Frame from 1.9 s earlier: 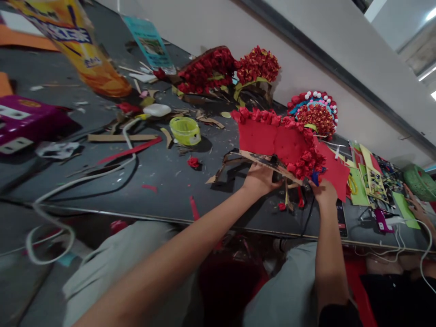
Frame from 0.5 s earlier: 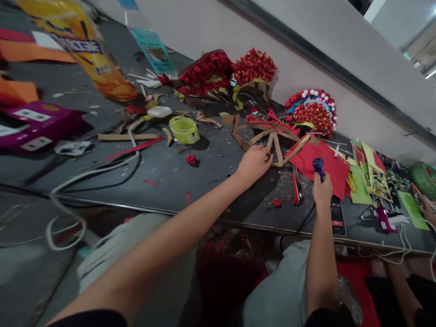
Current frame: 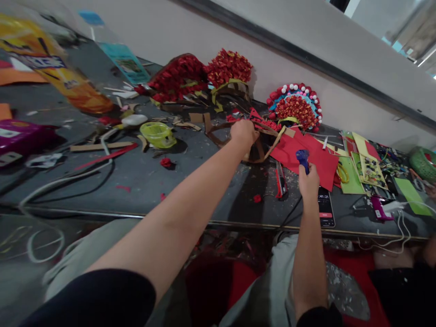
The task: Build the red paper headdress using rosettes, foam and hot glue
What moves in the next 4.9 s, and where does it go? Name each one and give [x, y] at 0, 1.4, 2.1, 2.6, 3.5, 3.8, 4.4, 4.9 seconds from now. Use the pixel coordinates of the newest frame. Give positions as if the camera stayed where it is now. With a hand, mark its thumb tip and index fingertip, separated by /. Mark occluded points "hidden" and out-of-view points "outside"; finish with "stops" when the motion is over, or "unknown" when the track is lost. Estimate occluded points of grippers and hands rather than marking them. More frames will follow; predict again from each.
red paper headdress with cardboard frame: [251, 134] [231, 115] [225, 136] [220, 137] [214, 130] [210, 124] [183, 109] [187, 108]
blue hot glue gun: [303, 160] [299, 160] [293, 143] [237, 158] [249, 159] [239, 152] [292, 152] [273, 160]
left hand: [257, 133]/[249, 130] [240, 133]/[220, 119] [225, 158]/[209, 149] [219, 158]/[207, 148] [219, 156]/[199, 151] [219, 158]/[198, 147] [200, 142]/[172, 131] [210, 153]/[168, 132]
right hand: [301, 166]/[303, 164] [297, 165]/[299, 163] [304, 165]/[305, 165] [278, 186]/[284, 185] [279, 182]/[288, 179] [274, 180]/[282, 185] [298, 160]/[305, 158] [261, 192]/[264, 189]

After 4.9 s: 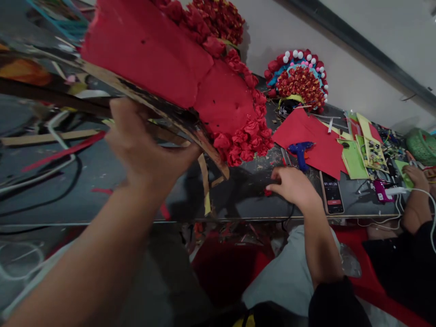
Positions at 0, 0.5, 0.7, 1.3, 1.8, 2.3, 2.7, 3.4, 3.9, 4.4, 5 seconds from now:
red paper headdress with cardboard frame: [174, 82] [198, 98] [210, 105] [226, 113] stops
small red paper rosette: [268, 192] [274, 183] [294, 153] [295, 145] [280, 150] [276, 150] stops
left hand: [211, 142]/[153, 115] [215, 141]/[184, 120] [222, 146]/[199, 125] [232, 151]/[213, 129] [231, 158]/[209, 130] [231, 159]/[211, 131] [235, 164]/[207, 131] stops
right hand: [271, 183]/[273, 179] [273, 185]/[268, 186] [295, 155]/[293, 154] [301, 148]/[301, 145] [288, 155]/[282, 154] [289, 157]/[278, 153] [288, 155]/[283, 156] [281, 153]/[286, 155] stops

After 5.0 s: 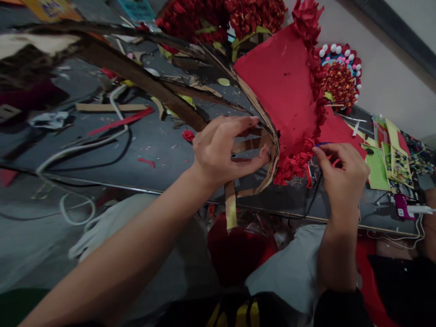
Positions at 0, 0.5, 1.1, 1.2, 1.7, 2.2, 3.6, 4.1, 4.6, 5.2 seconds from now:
red paper headdress with cardboard frame: [272, 102] [264, 97] [264, 99] [263, 99] [259, 91] [259, 90] [210, 53] outside hidden [267, 83]
blue hot glue gun: [322, 144] [322, 144] [353, 138] [358, 137] [346, 151] [332, 152] [354, 139] [323, 151] stops
small red paper rosette: [188, 136] [188, 136] [188, 136] [188, 136] [188, 136] [188, 136] [188, 136] [188, 136] [222, 140] [293, 148]
left hand: [266, 155]/[255, 120] [259, 138]/[252, 109] [258, 134]/[251, 105] [257, 132]/[250, 104] [256, 131]/[245, 101] [256, 131]/[246, 101] [231, 108]/[197, 64] unknown
right hand: [314, 149]/[317, 153] [334, 147]/[336, 150] unknown

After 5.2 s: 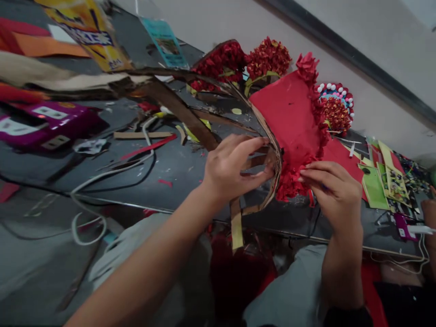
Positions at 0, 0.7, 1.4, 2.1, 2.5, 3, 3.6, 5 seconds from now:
red paper headdress with cardboard frame: [279, 125] [281, 128] [276, 123] [278, 127] [278, 127] [279, 128] [276, 136] [280, 149]
small red paper rosette: [300, 176] [287, 179] [290, 178] [295, 178] [294, 178] [294, 177] [286, 177] hidden
left hand: [270, 161]/[268, 144] [272, 167]/[270, 149] [267, 167]/[261, 147] [268, 169]/[264, 161] [266, 171]/[263, 160] [267, 169]/[266, 157] [263, 163]/[257, 158] [267, 165]/[268, 156]
right hand: [305, 175]/[297, 173] [300, 184]/[288, 181] [301, 176]/[322, 154] [295, 180]/[324, 143] [293, 178]/[323, 143] [293, 177]/[321, 146] [286, 177]/[306, 148] [290, 175]/[298, 162]

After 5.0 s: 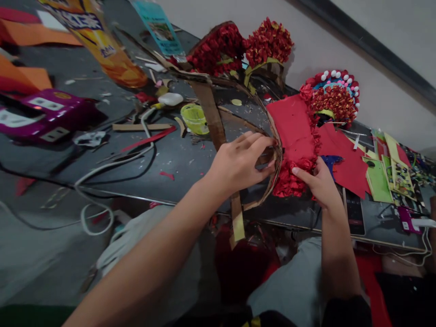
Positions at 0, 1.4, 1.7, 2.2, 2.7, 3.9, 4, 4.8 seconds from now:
red paper headdress with cardboard frame: [283, 141] [258, 110] [258, 107] [261, 105] [260, 104] [264, 107] [260, 103] [236, 111]
blue hot glue gun: [331, 163] [357, 149] [360, 161] [323, 167] [322, 166] [318, 174] [316, 176] [334, 161]
left hand: [269, 157]/[270, 148] [258, 142]/[250, 124] [260, 145]/[254, 128] [264, 146]/[256, 130] [263, 146]/[255, 131] [263, 148]/[260, 134] [262, 147]/[256, 131] [244, 133]/[236, 116]
right hand: [293, 168]/[301, 154] [347, 158]/[345, 158] [357, 184]/[331, 172] [323, 185]/[313, 191] [322, 185]/[314, 195] [312, 194]/[311, 193] [310, 199]/[308, 188] [334, 170]/[338, 162]

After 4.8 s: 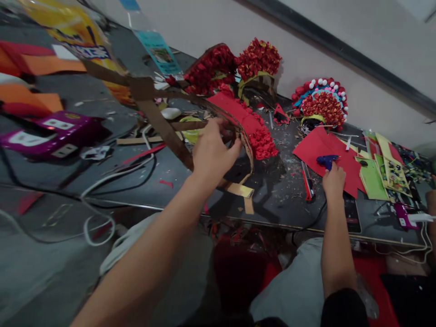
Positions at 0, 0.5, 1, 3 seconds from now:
red paper headdress with cardboard frame: [228, 120] [231, 134] [236, 138] [242, 145]
large red paper sheet: [328, 158] [332, 156] [349, 160] [349, 196]
left hand: [237, 139]/[228, 125] [238, 142]/[232, 132] [235, 135]/[233, 128] [271, 172]/[291, 179]
right hand: [327, 171]/[331, 163] [301, 159]/[308, 155] [340, 155]/[325, 156] [363, 175]/[360, 180]

